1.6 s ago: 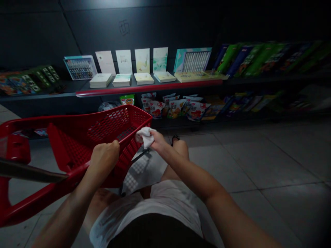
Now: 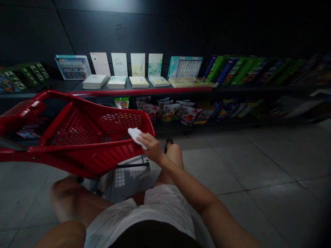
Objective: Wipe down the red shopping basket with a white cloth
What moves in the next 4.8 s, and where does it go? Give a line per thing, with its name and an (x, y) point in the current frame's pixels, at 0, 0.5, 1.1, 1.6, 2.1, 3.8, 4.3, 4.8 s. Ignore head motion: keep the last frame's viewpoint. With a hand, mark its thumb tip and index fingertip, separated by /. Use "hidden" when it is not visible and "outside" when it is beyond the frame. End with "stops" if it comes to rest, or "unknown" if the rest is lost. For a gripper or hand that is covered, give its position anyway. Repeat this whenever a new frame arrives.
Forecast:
red shopping basket cart: (90, 134) (86, 131) (86, 131) (89, 128) (86, 132) (82, 135) stops
white cloth: (137, 137) (85, 140) (131, 143) (143, 118) (143, 124) (144, 129) (143, 142) (142, 156)
right hand: (143, 144)/(138, 138) (95, 151)/(84, 150) (144, 150)/(137, 149) (150, 127)/(145, 124) (146, 134)/(143, 130) (143, 133)/(141, 127) unknown

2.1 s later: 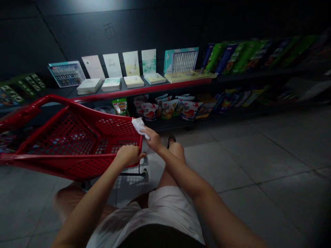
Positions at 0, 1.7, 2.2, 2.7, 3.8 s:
red shopping basket cart: (80, 141) (76, 144) (75, 145) (73, 144) (77, 150)
white cloth: (139, 126) (140, 132) (140, 145) (140, 160) (143, 141)
left hand: (145, 154)/(137, 155) (136, 159)/(130, 158) (140, 152)/(130, 159) (140, 151)/(132, 158) (141, 181)/(132, 184)

